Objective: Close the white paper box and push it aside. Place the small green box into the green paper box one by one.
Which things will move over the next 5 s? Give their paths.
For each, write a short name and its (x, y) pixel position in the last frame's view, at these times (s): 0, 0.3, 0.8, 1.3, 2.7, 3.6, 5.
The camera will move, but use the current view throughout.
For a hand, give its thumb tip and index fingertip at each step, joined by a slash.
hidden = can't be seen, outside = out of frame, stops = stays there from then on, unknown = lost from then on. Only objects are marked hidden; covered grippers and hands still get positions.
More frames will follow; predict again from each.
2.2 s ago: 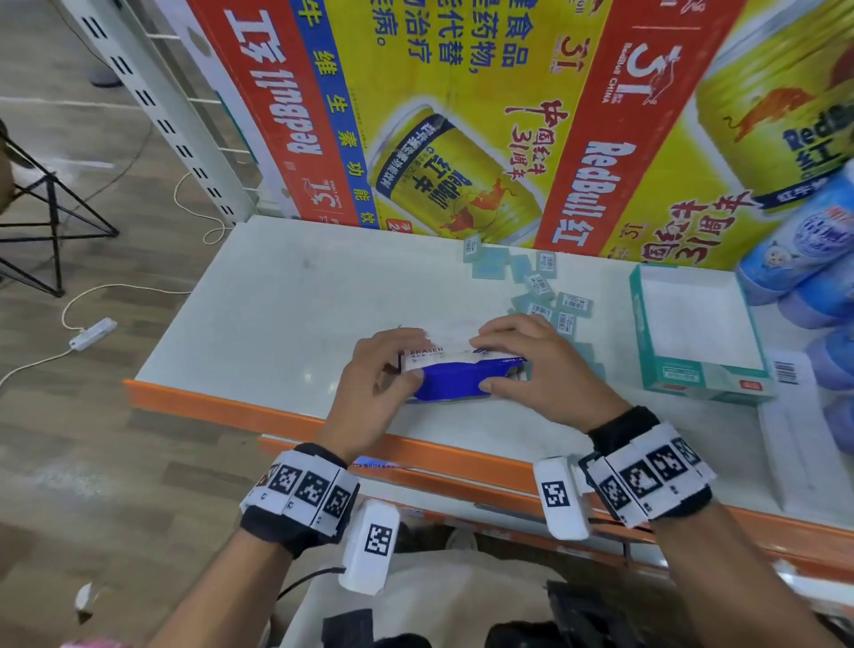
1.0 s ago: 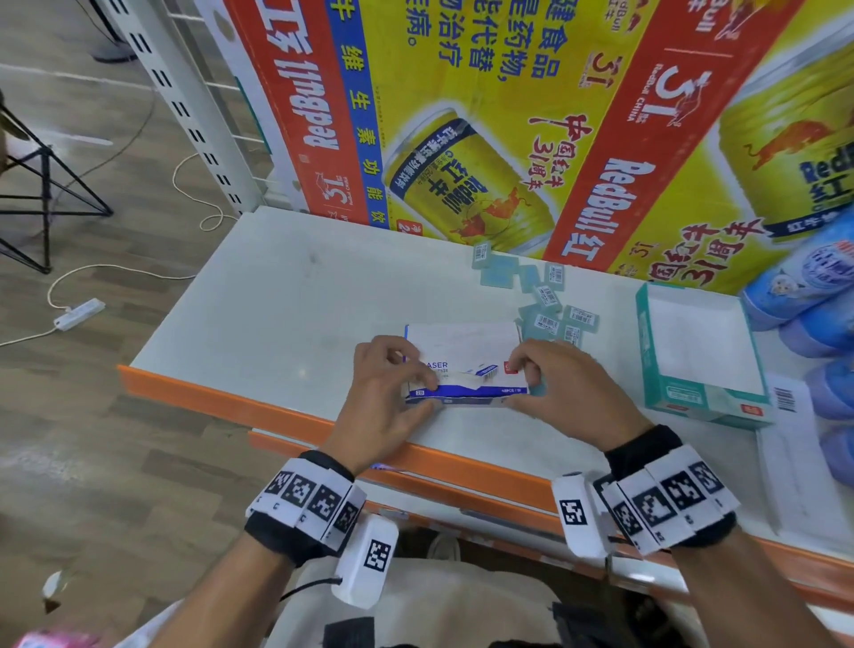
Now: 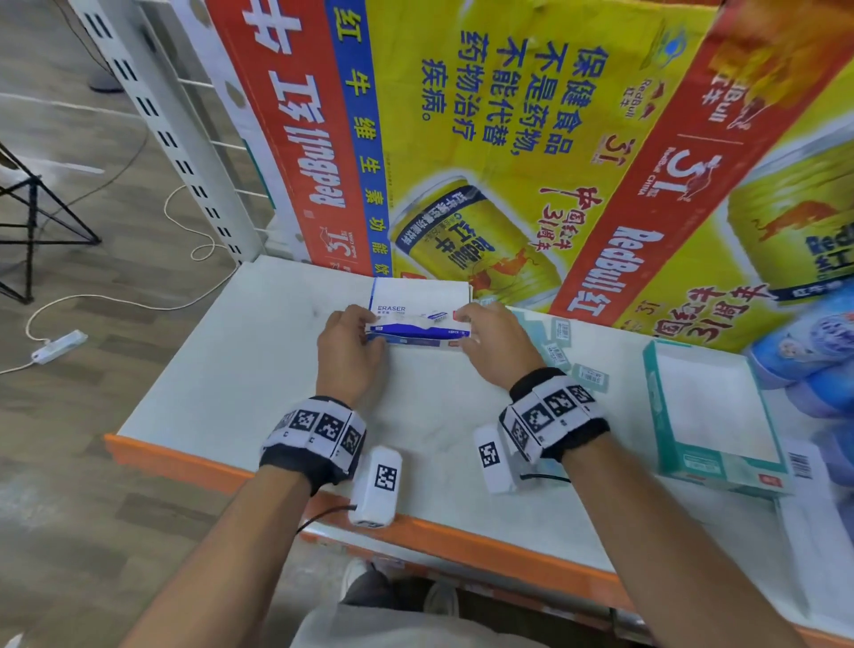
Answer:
white and blue paper box: (419, 314) (477, 315) (488, 320) stops
open green paper box: (714, 415) (714, 415) (714, 411) (666, 343) (435, 416) (443, 410) (497, 431)
small green eraser box: hidden hidden hidden hidden hidden (554, 469) (477, 436)
left hand: (375, 340)/(372, 321) (425, 337)/(428, 316) (464, 370)/(463, 382) (531, 416)/(527, 407) (389, 384)/(372, 355) (398, 377)/(379, 351) (439, 410)/(429, 367)
right hand: (465, 336)/(456, 314) (517, 342)/(512, 321) (647, 404)/(664, 386) (630, 368)/(639, 367) (536, 383)/(540, 373) (541, 447)/(527, 386) (476, 435)/(475, 415)

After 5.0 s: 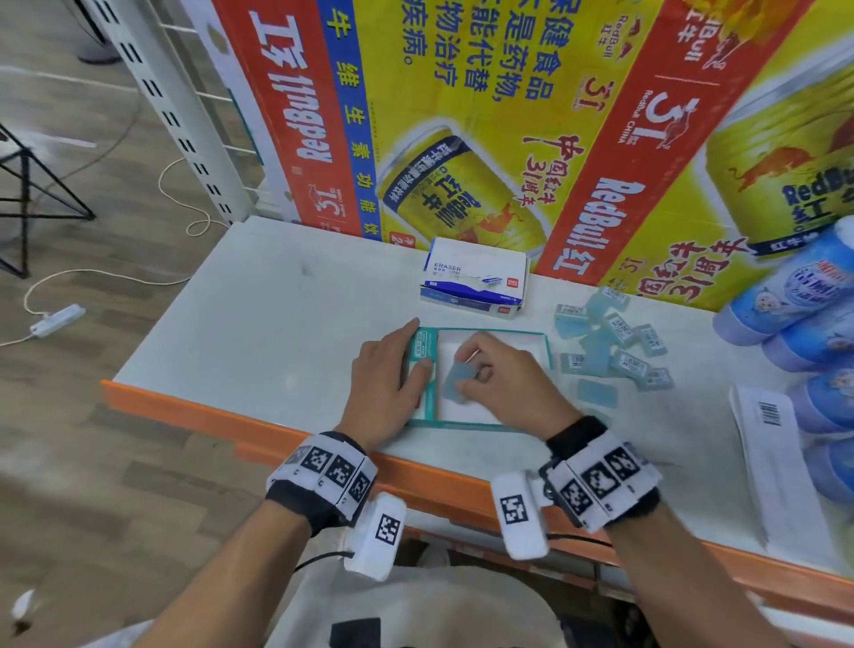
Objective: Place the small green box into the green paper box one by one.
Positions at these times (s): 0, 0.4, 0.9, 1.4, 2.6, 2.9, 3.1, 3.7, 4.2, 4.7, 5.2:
small green eraser box: (459, 381) (447, 398) stops
small green eraser box: hidden hidden hidden hidden (550, 332) (482, 356) (456, 364) (447, 370) stops
right hand: (458, 381)/(458, 362) (450, 387)/(443, 376) (444, 398)/(448, 391) (446, 401)/(447, 391) (563, 320)/(548, 304) (489, 342)/(487, 332) (461, 351)/(457, 344) (449, 361)/(447, 355) (470, 358)/(456, 342) (570, 364)/(559, 336) (561, 378)/(565, 361)

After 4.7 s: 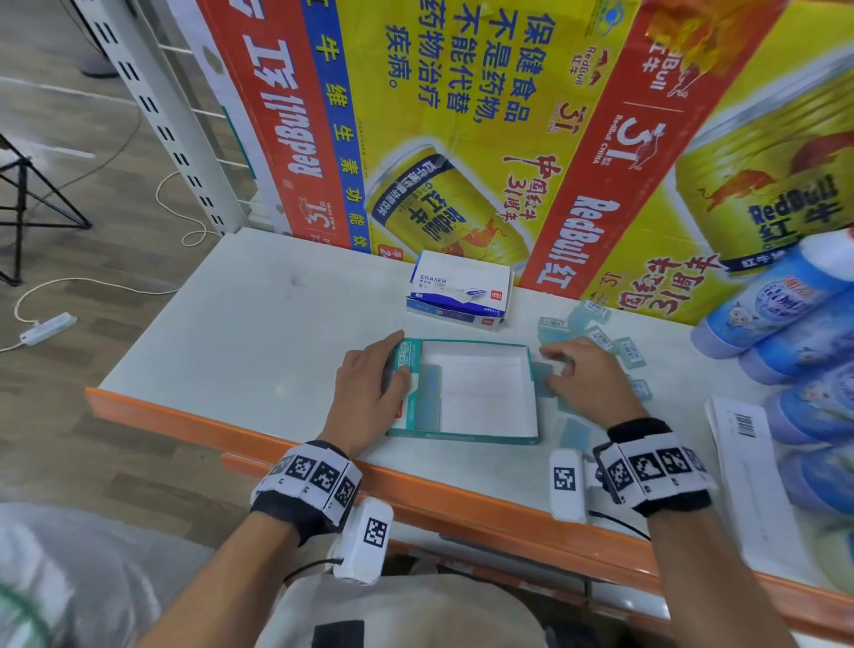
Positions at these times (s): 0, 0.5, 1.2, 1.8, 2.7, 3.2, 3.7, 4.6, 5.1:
small green eraser box: (542, 378) (547, 384) (453, 408) (450, 417) stops
small green eraser box: (575, 436) (575, 436) (575, 436) (575, 436) (575, 436) (573, 435) (570, 434) (456, 374) (454, 380)
right hand: (551, 375)/(541, 348) (542, 388)/(546, 372) (453, 390)/(451, 389) (447, 407)/(453, 400) (450, 399)/(455, 411) (536, 389)/(526, 386) (569, 442)/(579, 421) (462, 368)/(457, 355) (460, 373)/(452, 363)

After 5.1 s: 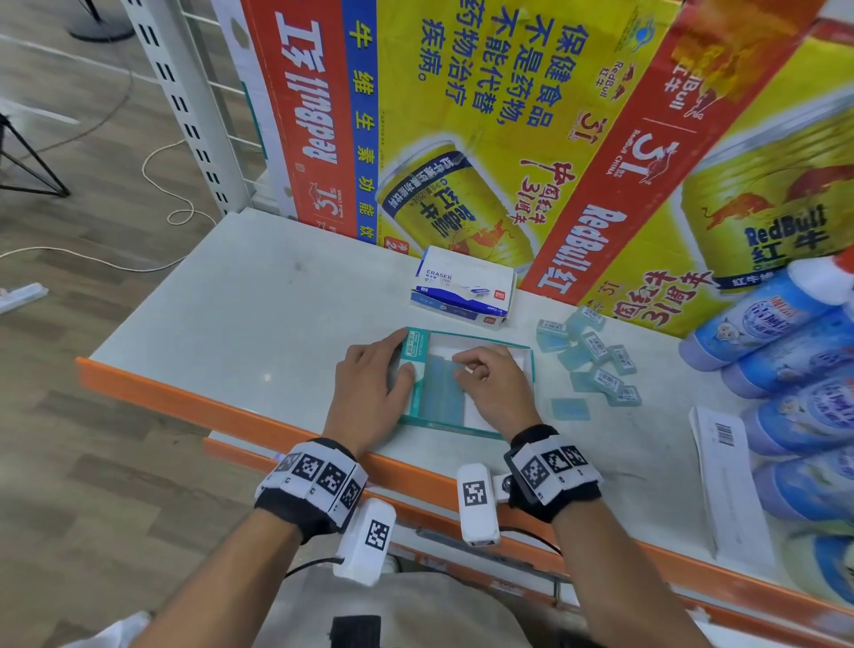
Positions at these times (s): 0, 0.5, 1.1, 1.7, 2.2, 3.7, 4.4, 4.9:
small green eraser box: (570, 409) (569, 409) (567, 409) (536, 361) (475, 394) (473, 412) stops
right hand: (460, 368)/(453, 358) (497, 354)/(482, 346) (579, 413)/(563, 386) (535, 367)/(526, 347) (491, 380)/(477, 373) (486, 397)/(472, 394) (522, 360)/(508, 357) (557, 356)/(547, 333)

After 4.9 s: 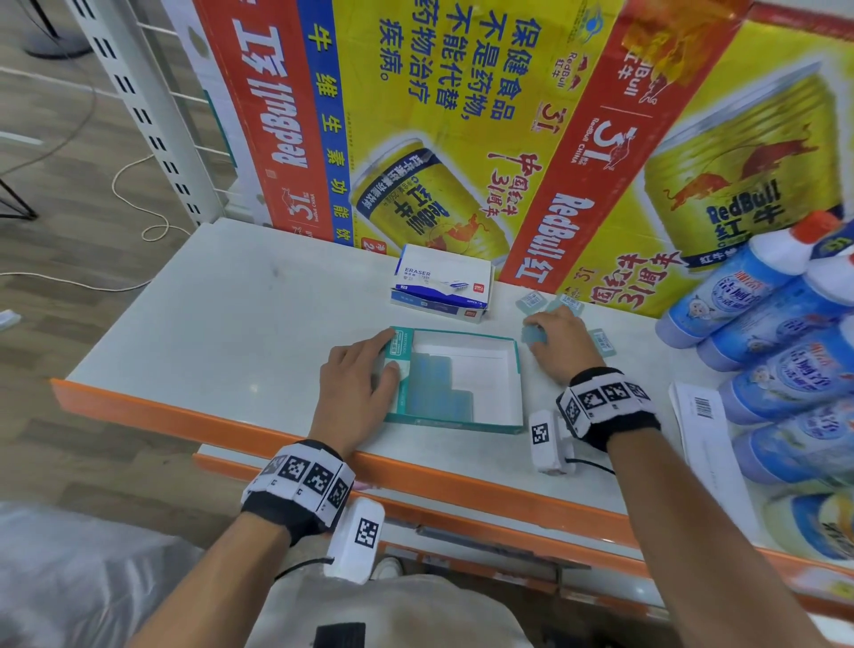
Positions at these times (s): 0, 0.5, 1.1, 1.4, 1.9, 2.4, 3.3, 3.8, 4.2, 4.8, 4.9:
small green eraser box: (534, 334) (494, 330) (460, 374) stops
small green eraser box: (531, 302) (531, 302) (531, 302) (531, 302) (531, 302) (526, 310) (506, 336) (486, 406) stops
right hand: (539, 344)/(528, 322) (497, 331)/(501, 314) (471, 363)/(464, 357) (470, 369)/(461, 358) (509, 327)/(497, 323) (530, 319)/(522, 303) (522, 335)/(502, 322) (495, 387)/(481, 389) (490, 396)/(479, 390) (516, 361)/(506, 353) (546, 351)/(533, 342)

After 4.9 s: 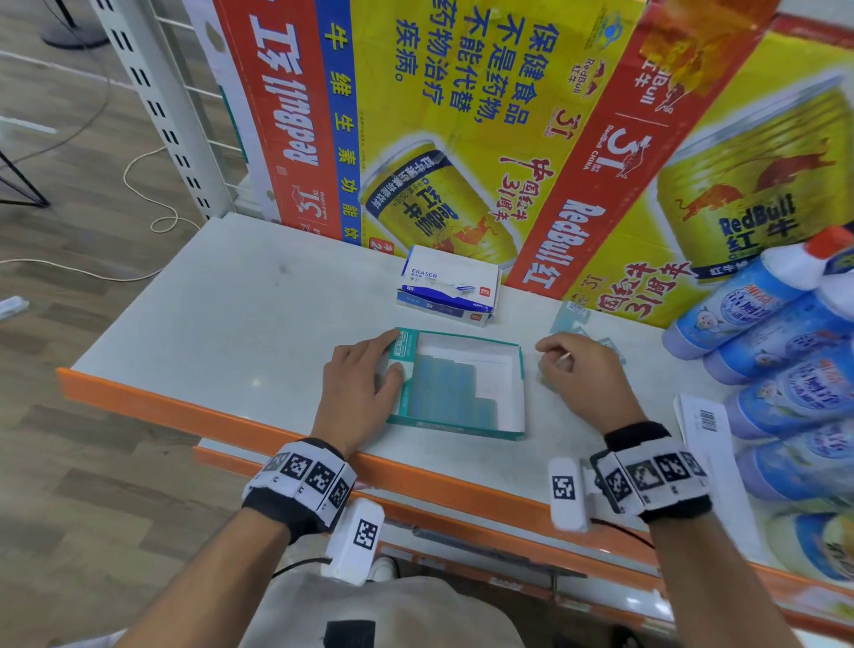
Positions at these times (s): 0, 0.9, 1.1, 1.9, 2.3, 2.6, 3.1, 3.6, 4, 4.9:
small green eraser box: hidden (550, 367) (518, 360) (485, 380) stops
small green eraser box: hidden hidden hidden (582, 343) (582, 343) (580, 343) (577, 344) (549, 339) (461, 372) (443, 372)
right hand: (550, 358)/(537, 348) (543, 368)/(543, 359) (527, 355)/(521, 340) (495, 369)/(481, 361) (489, 374)/(478, 361) (529, 339)/(516, 333) (589, 357)/(571, 340) (556, 335)/(540, 324) (466, 357)/(460, 352) (439, 368)/(434, 362)

